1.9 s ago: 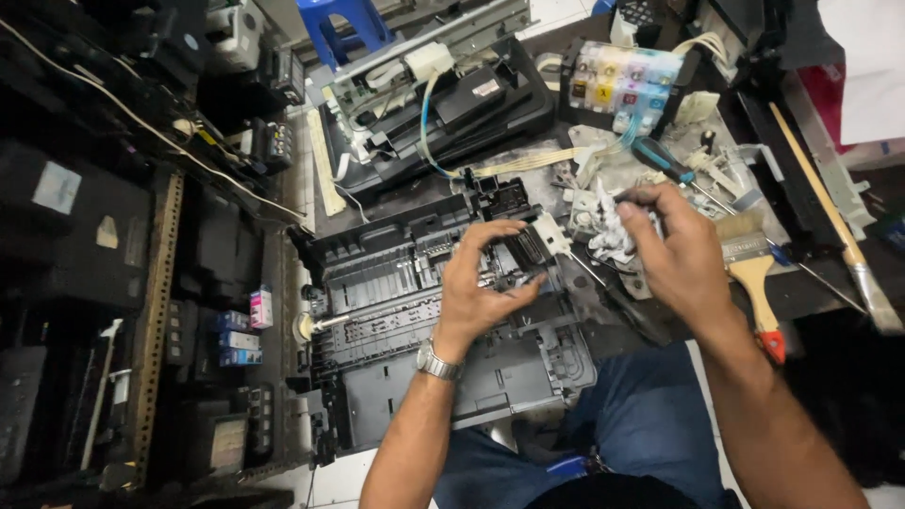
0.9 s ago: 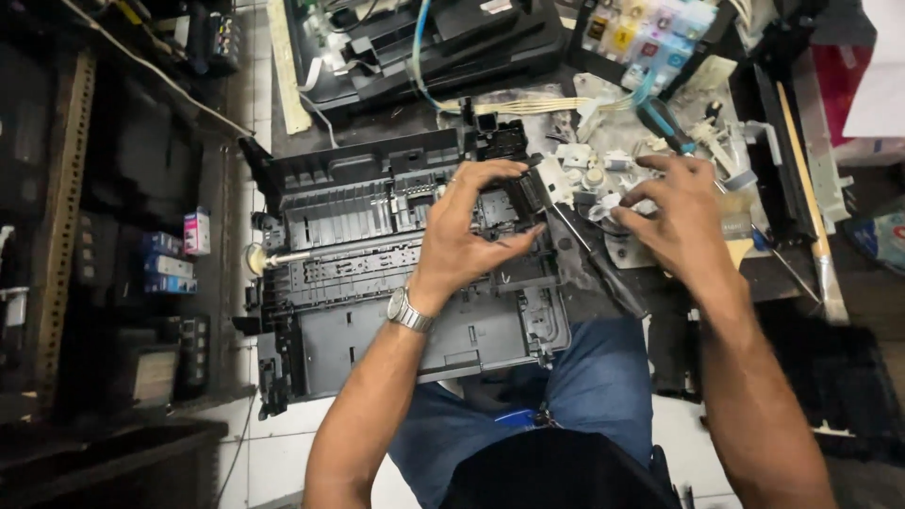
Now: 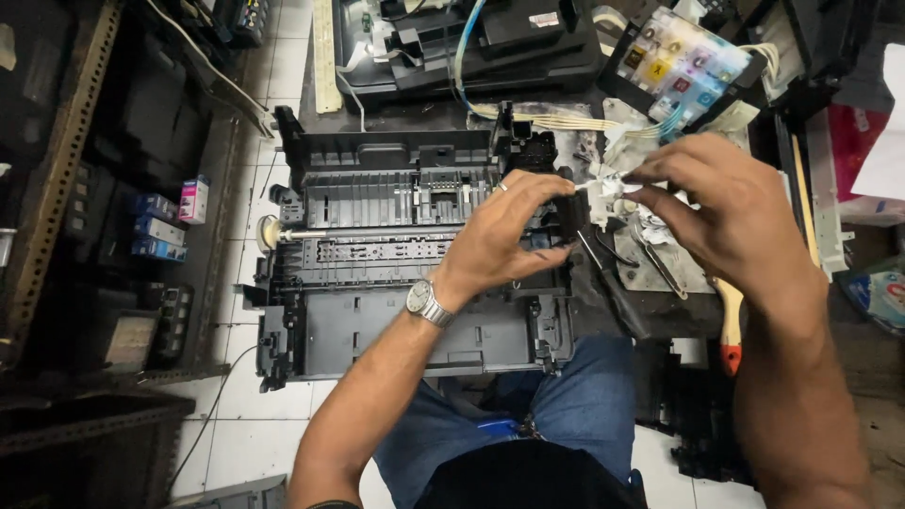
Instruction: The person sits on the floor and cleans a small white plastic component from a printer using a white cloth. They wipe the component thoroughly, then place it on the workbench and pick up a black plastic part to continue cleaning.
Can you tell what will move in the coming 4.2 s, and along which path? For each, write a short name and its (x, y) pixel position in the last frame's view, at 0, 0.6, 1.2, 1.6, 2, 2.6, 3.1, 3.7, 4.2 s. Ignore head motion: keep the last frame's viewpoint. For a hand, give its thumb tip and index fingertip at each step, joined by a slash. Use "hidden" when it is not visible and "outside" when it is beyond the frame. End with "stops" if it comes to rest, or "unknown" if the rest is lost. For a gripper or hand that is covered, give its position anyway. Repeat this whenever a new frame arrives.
small stained white tissue: (605, 187) (600, 185) (599, 185) (656, 135) (635, 172) (596, 181) (600, 173) (623, 200) hidden
right hand: (631, 200)/(642, 175) (597, 208)/(614, 167) (588, 194)/(605, 182) (665, 160)/(653, 146) (633, 192)/(635, 163) (592, 188)/(601, 177) (605, 182)/(601, 170) (627, 226)/(637, 207) (592, 240)/(608, 194)

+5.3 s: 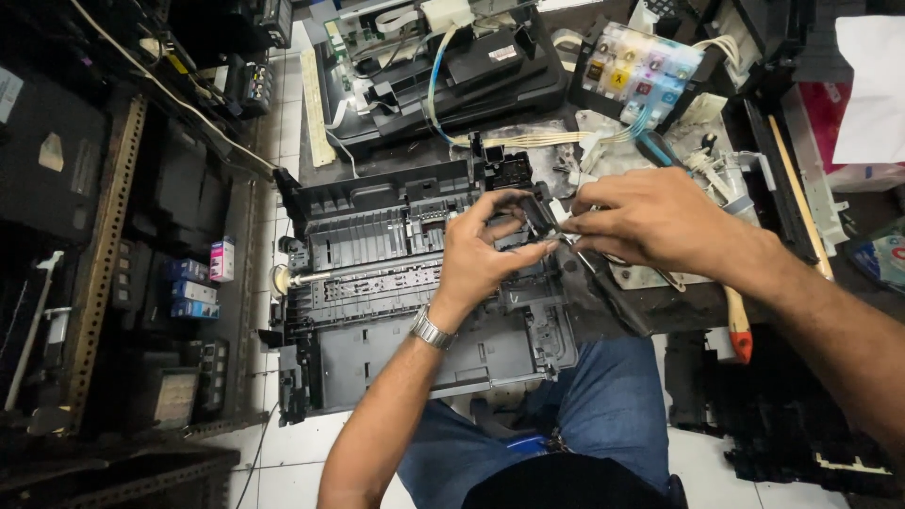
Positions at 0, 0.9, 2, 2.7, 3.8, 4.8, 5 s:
black and white plastic printer component: (546, 215) (526, 192) stops
small stained white tissue: (568, 235) (574, 213) (554, 209) (544, 207) (551, 209) (541, 229) (539, 229)
left hand: (555, 251)/(528, 197) (529, 216)/(494, 181) (524, 221)/(488, 182) (528, 222)/(490, 189) (536, 227)/(497, 192) (531, 239)/(497, 195) (529, 234)/(495, 190)
right hand: (577, 240)/(590, 234) (572, 227)/(584, 208) (554, 197)/(558, 187) (532, 215)/(548, 209) (545, 205)/(561, 190) (542, 219)/(554, 221) (542, 220)/(548, 218)

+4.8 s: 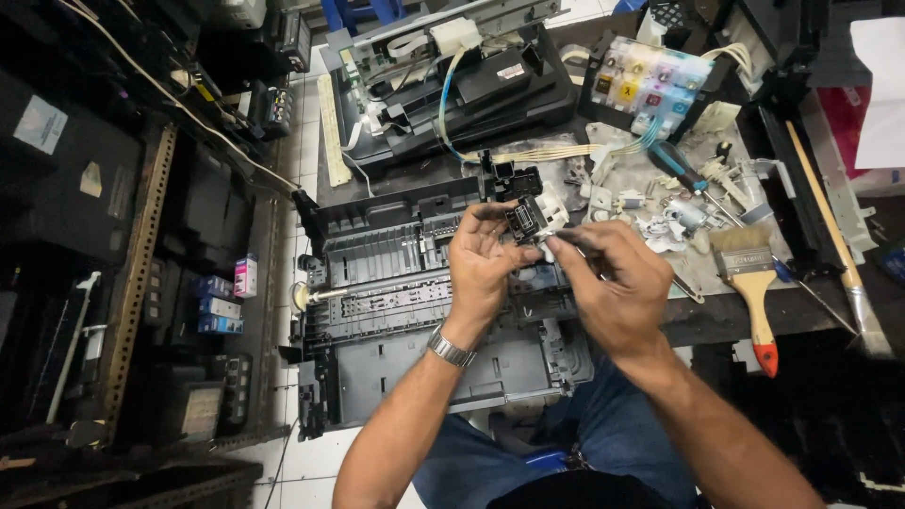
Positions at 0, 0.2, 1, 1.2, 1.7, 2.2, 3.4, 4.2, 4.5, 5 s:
black and white plastic printer component: (537, 213) (536, 214) (536, 211) (538, 210) (532, 205) (520, 200) (585, 244) (590, 325) (583, 282) (585, 269)
small stained white tissue: (547, 246) (546, 246) (536, 228) (538, 228) (537, 230) (556, 240) (626, 278) hidden hidden hidden
left hand: (539, 256)/(505, 212) (538, 251)/(503, 208) (536, 241)/(505, 209) (538, 240)/(505, 212) (531, 239)/(498, 213) (511, 224)/(489, 202) (598, 272)/(557, 233) (598, 351)/(554, 320) (548, 300)/(552, 282) (567, 281)/(558, 264)
right hand: (549, 236)/(560, 238) (549, 237)/(555, 235) (539, 242)/(533, 236) (540, 238)/(537, 243) (536, 233)/(539, 240) (566, 231)/(567, 226) (636, 261)/(631, 243) (613, 336)/(625, 300) (610, 291)/(617, 275) (609, 273)/(604, 264)

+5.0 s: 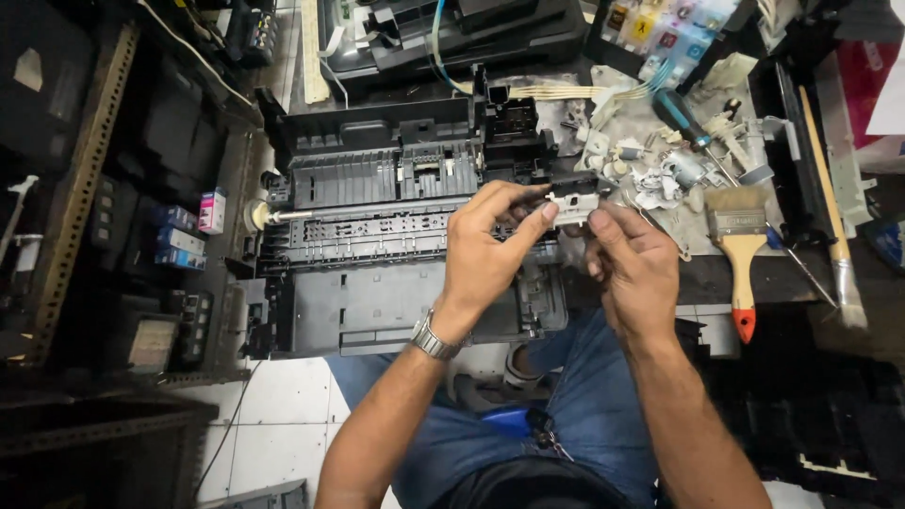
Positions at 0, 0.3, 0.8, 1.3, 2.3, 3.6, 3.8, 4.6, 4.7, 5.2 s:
black and white plastic printer component: (574, 201) (570, 208) (562, 205) (541, 193) (540, 197) (548, 210) stops
large crumpled white tissue: (653, 189) (653, 189) (653, 189) (653, 189) (634, 165) (562, 176) (564, 173) (560, 167) (565, 167) (579, 178)
left hand: (554, 206)/(546, 188) (552, 209)/(545, 192) (557, 212)/(542, 190) (554, 218)/(521, 169) (549, 217)/(531, 157) (546, 217)/(561, 196) (550, 218)/(565, 195) (562, 226)/(550, 188) (561, 227)/(549, 188) (558, 218)/(541, 182)
right hand: (599, 211)/(594, 204) (593, 215)/(594, 210) (582, 221)/(581, 213) (545, 231)/(569, 203) (640, 171)/(660, 162) (566, 191)/(581, 181) (567, 187)/(586, 179) (570, 190)/(586, 176) (570, 191)/(585, 179) (573, 205)/(590, 197)

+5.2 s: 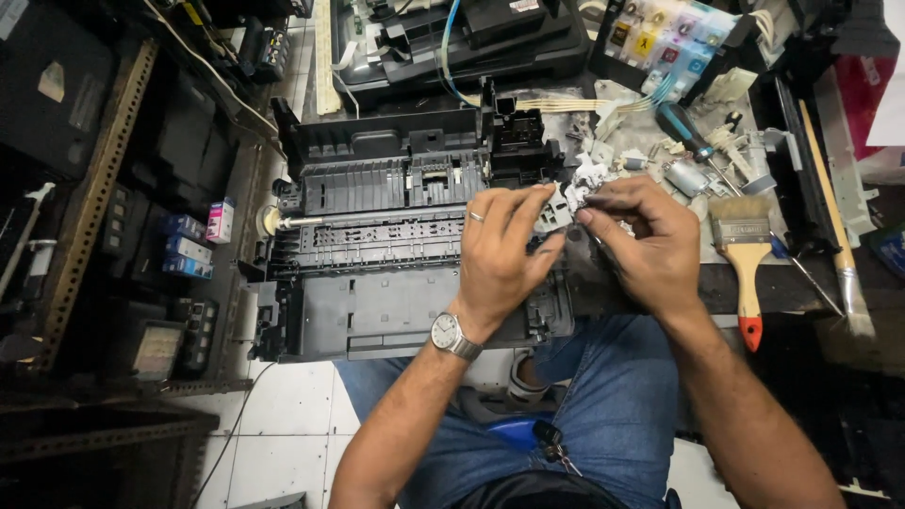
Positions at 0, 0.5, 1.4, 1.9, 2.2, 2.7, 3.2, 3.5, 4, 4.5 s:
black and white plastic printer component: (553, 211) (544, 202) (552, 210) (544, 200) (550, 194) (566, 198) (583, 194) (680, 120) (567, 114) (568, 124)
large crumpled white tissue: (585, 182) (593, 181) (602, 170) (632, 218) (639, 219) (643, 213) (646, 208) stops
left hand: (565, 221)/(549, 185) (558, 215)/(535, 180) (565, 221)/(548, 184) (561, 215)/(543, 172) (569, 218)/(547, 170) (561, 225)/(544, 164) (563, 221)/(550, 160) (511, 176)/(523, 146) (488, 167)/(517, 150) (486, 166)/(514, 149)
right hand: (580, 208)/(596, 200) (594, 201)/(611, 196) (613, 162)/(628, 161) (642, 224)/(653, 210) (636, 246)/(648, 216) (576, 248)/(598, 173) (583, 239)/(614, 172) (680, 143)/(711, 105) (571, 128)/(580, 82) (585, 113)/(595, 66)

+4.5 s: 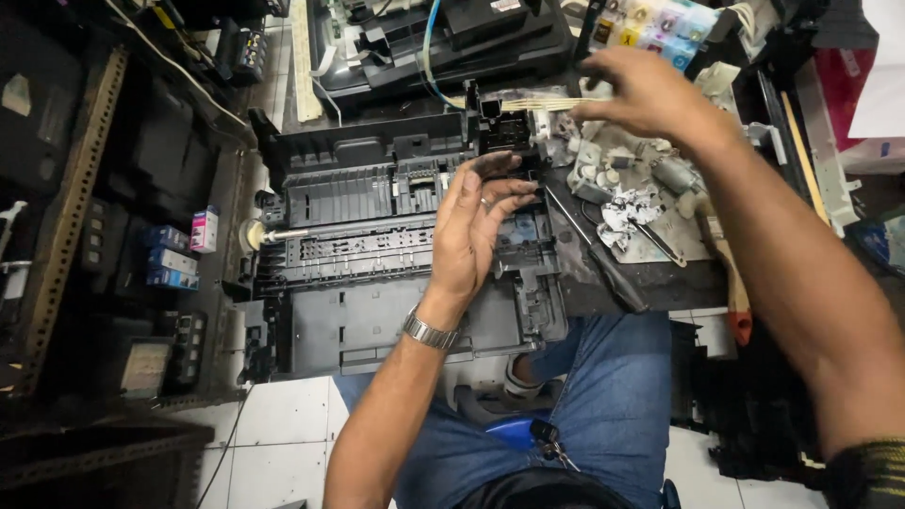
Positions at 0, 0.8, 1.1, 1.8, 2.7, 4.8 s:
large crumpled white tissue: (635, 208) (634, 178) (569, 185) (564, 204) (584, 240) hidden
left hand: (473, 178)/(502, 159) (545, 209)/(545, 158) (563, 217)/(553, 178) (552, 226)/(560, 214) (571, 238)/(572, 228) (439, 334)/(448, 310)
right hand: (571, 116)/(579, 68) (636, 196)/(649, 179) (571, 213)/(569, 199) (565, 220)/(573, 213) (558, 257)/(580, 221) (589, 361)/(595, 351)

